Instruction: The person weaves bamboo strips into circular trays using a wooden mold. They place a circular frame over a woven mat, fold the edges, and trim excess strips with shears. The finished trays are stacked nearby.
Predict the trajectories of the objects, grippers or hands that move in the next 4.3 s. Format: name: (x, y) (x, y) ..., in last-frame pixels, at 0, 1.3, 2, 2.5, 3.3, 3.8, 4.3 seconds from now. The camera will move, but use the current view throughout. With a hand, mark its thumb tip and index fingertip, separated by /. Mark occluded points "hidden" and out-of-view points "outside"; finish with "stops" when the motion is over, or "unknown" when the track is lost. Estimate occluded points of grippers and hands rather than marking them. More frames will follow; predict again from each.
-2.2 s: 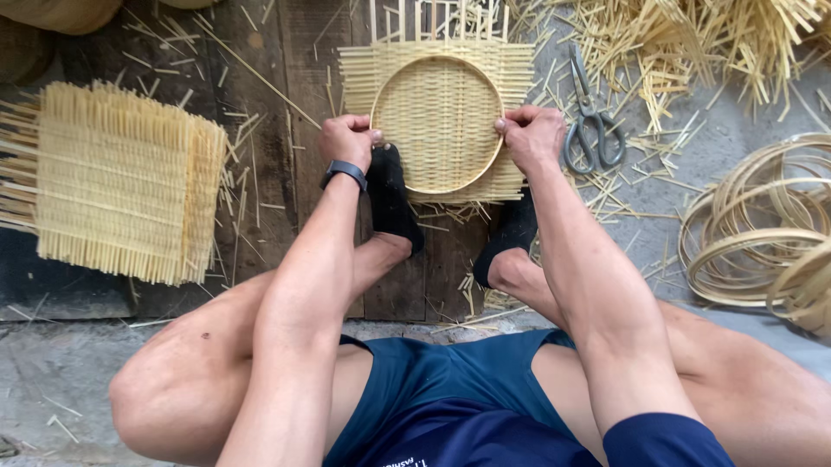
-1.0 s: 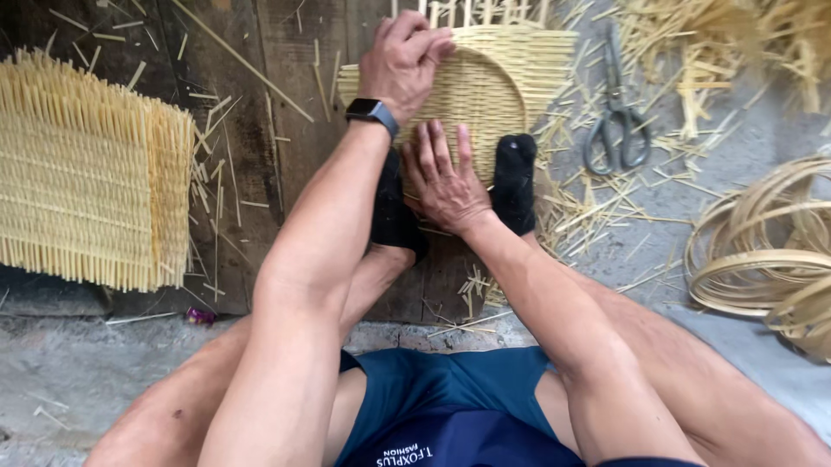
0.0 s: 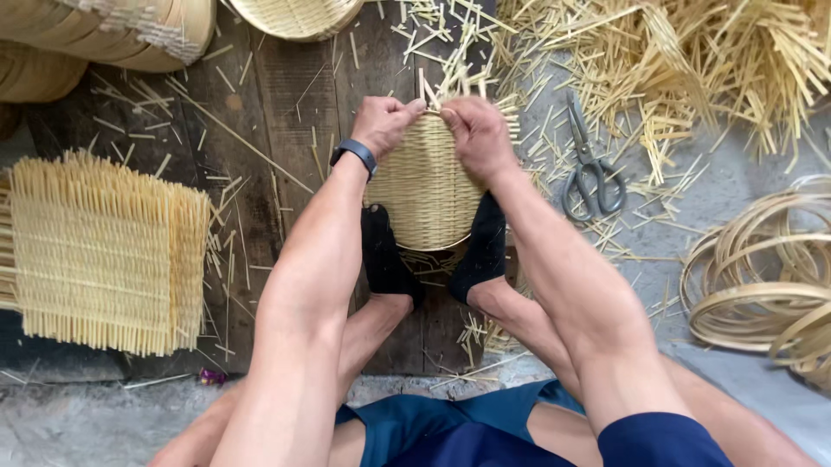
woven bamboo mat (tray body): (428, 175) (431, 187) (422, 174) (419, 176) (434, 182) (435, 184) (437, 190)
round wooden mold: hidden hidden (427, 187) (422, 188) (439, 185) (442, 183) (449, 187)
metal shears: (588, 166) (588, 166) (588, 166) (570, 170) (553, 213) (523, 176) (526, 172)
left hand: (424, 100)/(410, 119) (369, 151)/(370, 158) (419, 225)/(429, 228) (448, 224)/(401, 158) (440, 237)/(471, 165) (479, 186)/(415, 153) (479, 206)/(449, 162)
right hand: (452, 104)/(449, 110) (371, 135)/(405, 129) (616, 218)/(627, 217) (570, 214)/(595, 193) (541, 229)/(564, 221) (546, 186)/(559, 186) (550, 182)/(560, 174)

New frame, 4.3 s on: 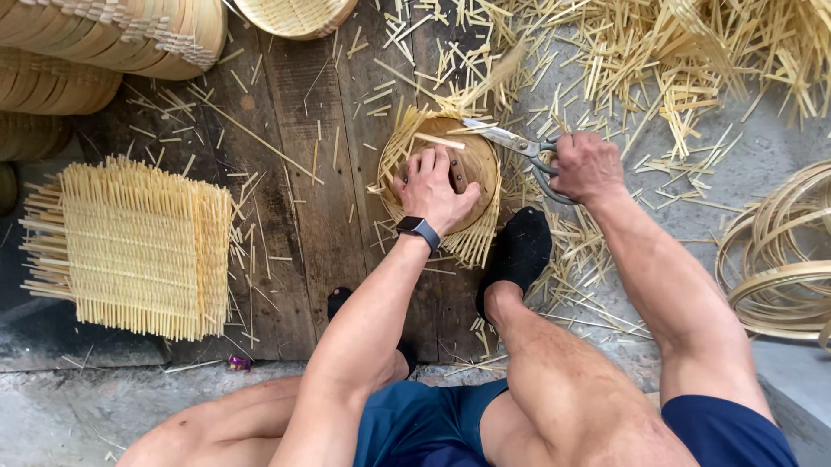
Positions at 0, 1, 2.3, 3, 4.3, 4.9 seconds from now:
round wooden mold: (443, 171) (442, 173) (440, 178) (436, 182) (438, 186) (437, 189)
metal shears: (532, 152) (532, 145) (504, 140) (523, 148) (500, 142) (509, 143)
left hand: (475, 189)/(442, 147) (469, 206)/(422, 147) (451, 208)/(412, 146) (431, 218)/(433, 146) (459, 219)/(434, 144) (438, 236)/(464, 161)
right hand: (555, 160)/(566, 150) (543, 166)/(572, 143) (513, 168)/(549, 141) (549, 151)/(552, 143) (519, 159)/(546, 132) (537, 149)/(550, 141)

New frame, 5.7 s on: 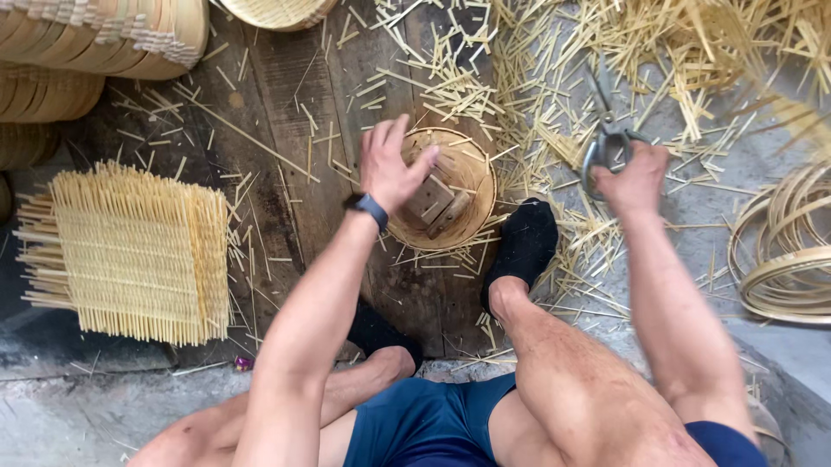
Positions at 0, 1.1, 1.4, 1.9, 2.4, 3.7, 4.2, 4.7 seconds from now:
woven bamboo mat (tray body): (438, 187) (439, 200) (439, 199) (447, 178) (425, 184) (391, 151) (333, 182) (357, 198)
round wooden mold: (438, 189) (440, 201) (439, 200) (446, 181) (425, 188) (474, 180) (426, 180) (445, 187)
left hand: (438, 148)/(406, 111) (391, 180)/(388, 174) (392, 177)/(382, 174) (413, 223)/(418, 218) (385, 212)/(389, 209) (308, 148)/(341, 138) (210, 168)/(272, 168) (299, 183)/(294, 154)
right hand: (590, 166)/(623, 144) (488, 191)/(496, 181) (488, 190)/(494, 180) (488, 201)/(488, 208) (464, 212)/(509, 149) (503, 210)/(513, 139) (467, 193)/(460, 152) (472, 183)/(472, 168)

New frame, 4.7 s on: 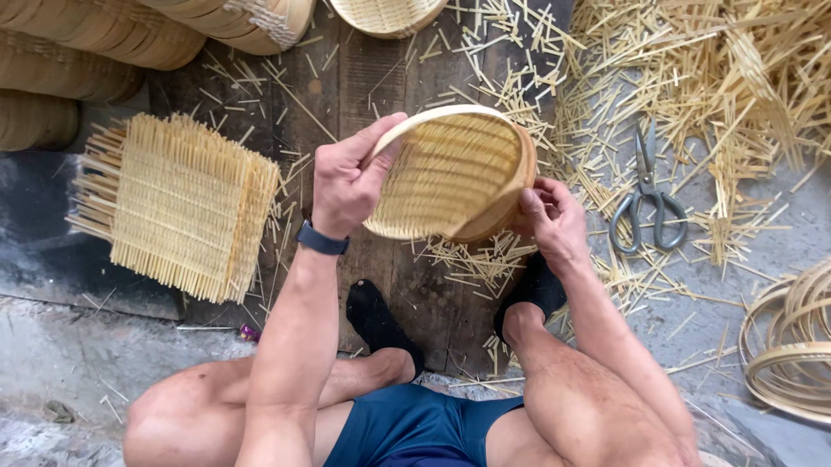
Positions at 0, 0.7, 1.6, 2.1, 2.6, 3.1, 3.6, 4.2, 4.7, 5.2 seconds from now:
woven bamboo mat (tray body): (441, 173) (502, 146) (513, 139) (489, 186) (489, 162) (501, 139) outside outside outside outside
round wooden mold: (509, 188) (484, 130) stops
left hand: (395, 146)/(398, 119) (443, 178)/(465, 143) (461, 156)/(458, 115) (447, 124)/(440, 111) (505, 240)/(506, 215) (470, 219)/(486, 201) (389, 20)/(400, 2) (395, 16)/(403, 5) (390, 27)/(403, 14) (305, 150)/(245, 100)
right hand: (529, 192)/(528, 181) (522, 196)/(540, 165) (486, 243)/(487, 234) (546, 188)/(538, 179) (532, 213)/(534, 225) (585, 216)/(594, 197) (540, 241)/(540, 228) (537, 238)/(538, 226) stops

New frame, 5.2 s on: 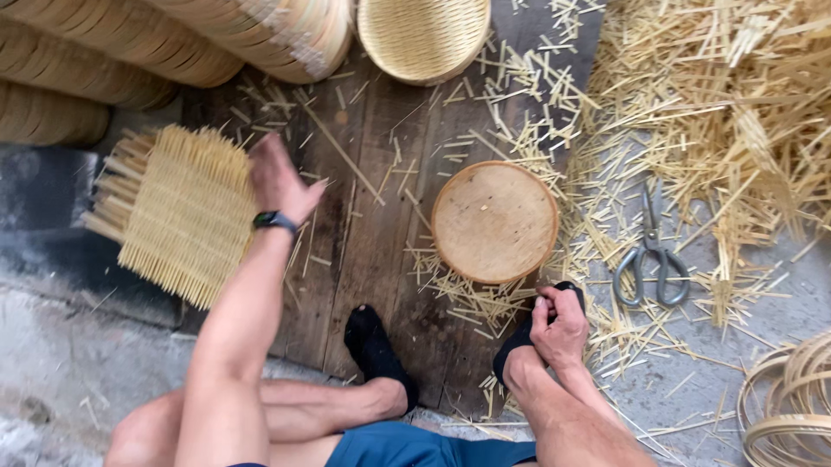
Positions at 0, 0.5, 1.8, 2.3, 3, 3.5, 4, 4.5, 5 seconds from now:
square woven bamboo mat: (188, 214) (184, 214) (281, 215) (498, 241) (498, 233) (503, 223) (498, 207) stops
left hand: (321, 184)/(269, 133) (233, 227)/(225, 223) (291, 275)/(296, 224) (472, 283)/(472, 249) (437, 227)/(410, 195) (472, 285)/(511, 242) (470, 284)/(502, 237) (466, 282)/(497, 231) (466, 281)/(496, 230)
right hand: (541, 299)/(541, 291) (543, 298)/(544, 293) (559, 286)/(556, 279) (552, 254)/(560, 239) (558, 247)/(573, 238) (561, 242)/(574, 233) (723, 337)/(779, 347) outside outside

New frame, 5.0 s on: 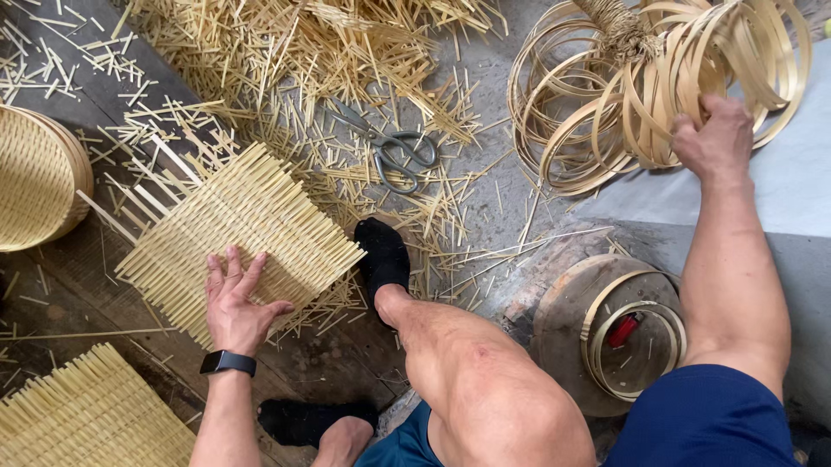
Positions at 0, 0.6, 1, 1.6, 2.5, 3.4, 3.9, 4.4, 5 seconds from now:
square woven bamboo mat: (241, 244) (239, 242) (240, 245) (240, 243) (235, 235) (207, 325) stops
bamboo hoop: (740, 80) (749, 67) (754, 62) (632, 17) hidden (319, 369) (368, 417) (246, 344) (222, 321)
bunch of bamboo hoops: hidden hidden (727, 56) (567, 22) (456, 86) stops
left hand: (294, 307)/(263, 255) (293, 306)/(262, 255) (295, 304)/(264, 254) (296, 302)/(265, 252) (295, 296)/(265, 245) (226, 355)/(244, 315) (196, 342)/(273, 369) (113, 372)/(152, 370) (95, 365)/(127, 390)
right hand: (677, 122)/(697, 112) (679, 87)/(721, 55) (684, 88)/(691, 76) (566, 88)/(567, 91) (449, 178)/(453, 160) (227, 337)/(197, 353) (257, 376)/(258, 386) (271, 245)/(278, 270) (281, 216)/(326, 255)

